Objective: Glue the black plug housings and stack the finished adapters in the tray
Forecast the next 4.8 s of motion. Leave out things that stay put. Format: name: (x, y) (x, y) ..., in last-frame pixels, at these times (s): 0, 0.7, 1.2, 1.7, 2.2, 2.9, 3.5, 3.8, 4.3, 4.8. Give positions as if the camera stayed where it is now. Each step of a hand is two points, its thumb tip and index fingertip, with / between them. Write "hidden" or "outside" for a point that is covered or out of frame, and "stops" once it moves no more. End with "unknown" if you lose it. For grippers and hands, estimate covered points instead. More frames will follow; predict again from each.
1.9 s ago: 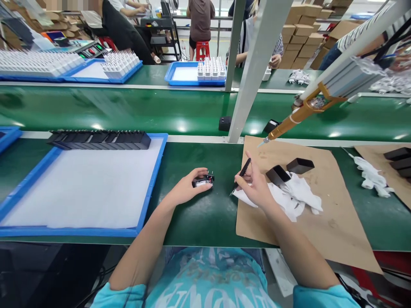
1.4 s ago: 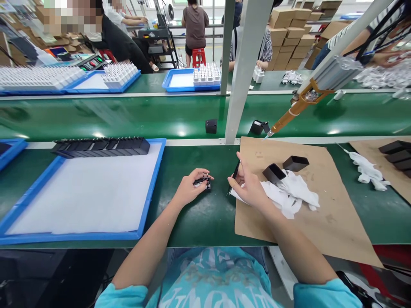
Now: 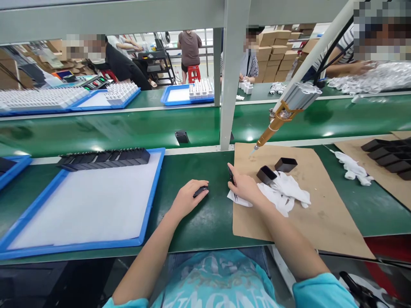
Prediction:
black plug adapter: (201, 191) (194, 194) (147, 187) (136, 174) (136, 174) (133, 176) stops
black plug adapter: (182, 137) (182, 137) (182, 137) (122, 137) (151, 140) (92, 213) (131, 223) (136, 224) (146, 221) (123, 234)
black plug adapter: (242, 133) (242, 133) (242, 133) (242, 133) (215, 160) (186, 189) (193, 182) stops
black tweezers: (231, 178) (232, 183) (227, 188) (227, 188) (227, 188) (227, 188) (227, 188) (227, 188) hidden hidden
gold and silver glue dispenser gun: (286, 111) (286, 111) (286, 111) (286, 111) (286, 111) (286, 111) (286, 111) (279, 117) (242, 149) (219, 158)
left hand: (206, 191)/(210, 186) (192, 182)/(198, 179) (143, 177)/(151, 172) (138, 177)/(136, 163) (138, 178)/(134, 164) (152, 186)/(145, 168) (186, 202)/(184, 176) (189, 207)/(176, 183) (186, 206)/(182, 195) (189, 211)/(185, 199)
right hand: (231, 182)/(229, 164) (232, 179)/(230, 171) (211, 168)/(213, 169) (148, 142)/(150, 136) (178, 141)/(180, 136) (183, 200)/(185, 180) (261, 141)/(274, 122) (253, 145)/(261, 132) (216, 171)/(215, 156) (207, 182)/(204, 165)

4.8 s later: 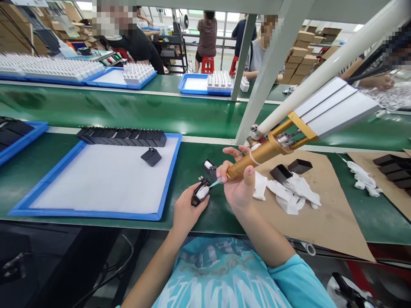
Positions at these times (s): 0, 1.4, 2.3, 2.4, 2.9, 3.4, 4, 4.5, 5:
black plug adapter: (200, 192) (206, 193) (207, 189) (207, 189) (204, 187) (203, 189) (209, 192) (208, 191) (206, 183)
gold and silver glue dispenser gun: (290, 137) (284, 143) (306, 136) (309, 135) (308, 135) (314, 135) (309, 134) (310, 132) (312, 130)
left hand: (206, 196)/(202, 185) (211, 197)/(207, 185) (203, 193)/(207, 184) (203, 193)/(207, 185) (204, 193)/(205, 186) (196, 184)/(197, 180) (193, 179)/(203, 179) (191, 187)/(198, 181) (203, 192)/(206, 176)
right hand: (249, 165)/(239, 151) (254, 176)/(235, 158) (274, 167)/(258, 156) (274, 167)/(258, 156) (274, 165)/(259, 156) (274, 164)/(262, 155) (273, 162)/(264, 154) (270, 162)/(269, 151) (262, 157)/(280, 148)

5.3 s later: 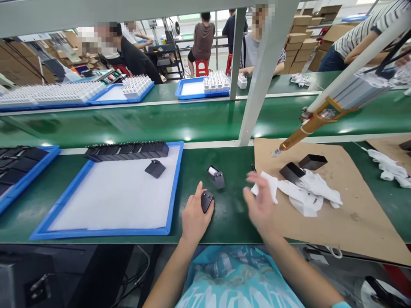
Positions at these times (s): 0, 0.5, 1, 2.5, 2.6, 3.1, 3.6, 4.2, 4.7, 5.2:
black plug adapter: (206, 201) (214, 211) (215, 209) (236, 227) (238, 226) (226, 223) (222, 220) (218, 220) (218, 226) (220, 224)
left hand: (210, 200)/(202, 182) (208, 212)/(213, 201) (214, 203)/(219, 200) (205, 202)/(211, 202) (210, 211)/(213, 202) (240, 228)/(227, 205) (237, 225)/(224, 202) (219, 225)/(221, 207) (227, 235)/(225, 213) (228, 233)/(218, 207)
right hand: (244, 191)/(248, 179) (222, 221)/(216, 212) (219, 222)/(214, 210) (240, 235)/(237, 227) (243, 233)/(245, 221) (238, 216)/(228, 221) (236, 217)/(225, 222) (224, 233)/(223, 221) (222, 219)/(218, 216) (223, 218)/(220, 214)

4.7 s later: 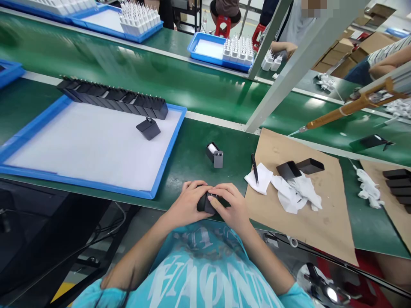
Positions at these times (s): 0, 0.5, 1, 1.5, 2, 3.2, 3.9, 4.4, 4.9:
black plug adapter: (148, 128) (148, 128) (148, 128) (146, 122) (56, 93) (61, 97) stops
black plug adapter: (208, 203) (212, 202) (163, 149) (152, 130) (68, 98) (74, 103) stops
black plug adapter: (215, 155) (215, 155) (215, 155) (215, 155) (215, 155) (199, 180) (196, 184) (197, 184) (203, 188)
gold and silver glue dispenser gun: (376, 96) (376, 96) (376, 96) (376, 96) (376, 96) (373, 131) (393, 146) hidden hidden
left hand: (211, 212)/(215, 193) (213, 211)/(211, 184) (167, 156)/(165, 144) (154, 137)/(142, 111) (86, 101)/(37, 80) (205, 187)/(202, 157) (198, 190)/(201, 168) (203, 187)/(197, 178) (211, 191)/(206, 180)
right hand: (212, 197)/(209, 193) (213, 197)/(211, 192) (228, 194)/(224, 189) (225, 197)/(222, 193) (234, 192)/(231, 187) (289, 155)/(304, 135) (293, 162)/(296, 140) (278, 172)/(269, 145) (282, 173)/(270, 160)

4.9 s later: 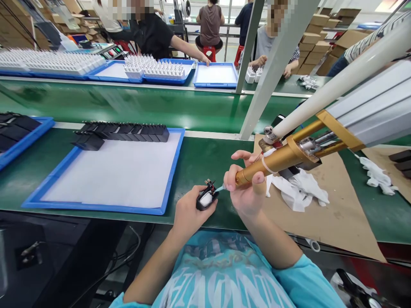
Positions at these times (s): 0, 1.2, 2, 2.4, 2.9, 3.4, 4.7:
black plug adapter: (206, 198) (209, 193) (210, 188) (211, 188) (216, 195) (214, 191) (142, 151)
gold and silver glue dispenser gun: (316, 139) (316, 139) (335, 141) (338, 141) (335, 141) (331, 141) (336, 137)
left hand: (214, 200)/(208, 190) (215, 198)/(211, 189) (211, 189)/(214, 185) (214, 187)/(218, 179) (217, 200)/(222, 191) (211, 182)/(215, 178) (156, 132)/(150, 116)
right hand: (257, 172)/(250, 163) (282, 177)/(258, 151) (295, 174)/(275, 162) (295, 175)/(275, 163) (295, 173)/(275, 161) (292, 172)/(276, 157) (291, 174)/(280, 157)

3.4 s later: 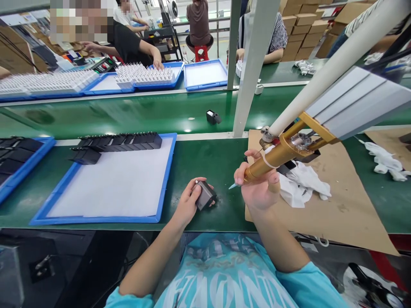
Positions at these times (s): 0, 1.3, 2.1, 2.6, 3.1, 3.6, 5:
black plug adapter: (205, 195) (132, 161) stops
black plug adapter: (213, 117) (213, 117) (191, 137) (206, 201) (210, 206) (203, 204) (197, 210)
gold and silver glue dispenser gun: (301, 139) (304, 145) (296, 154) (303, 142) (300, 141) (299, 145) (302, 153)
left hand: (202, 186)/(207, 181) (146, 140)/(139, 125) (192, 153)/(190, 147) (212, 208)/(210, 182) (212, 211)/(224, 199) (214, 209)/(213, 189) (212, 208)/(206, 199)
right hand: (275, 172)/(260, 156) (275, 174)/(264, 156) (276, 180)/(262, 159) (270, 179)/(262, 159) (266, 175)/(249, 161) (255, 181)/(237, 168) (255, 191)/(235, 161)

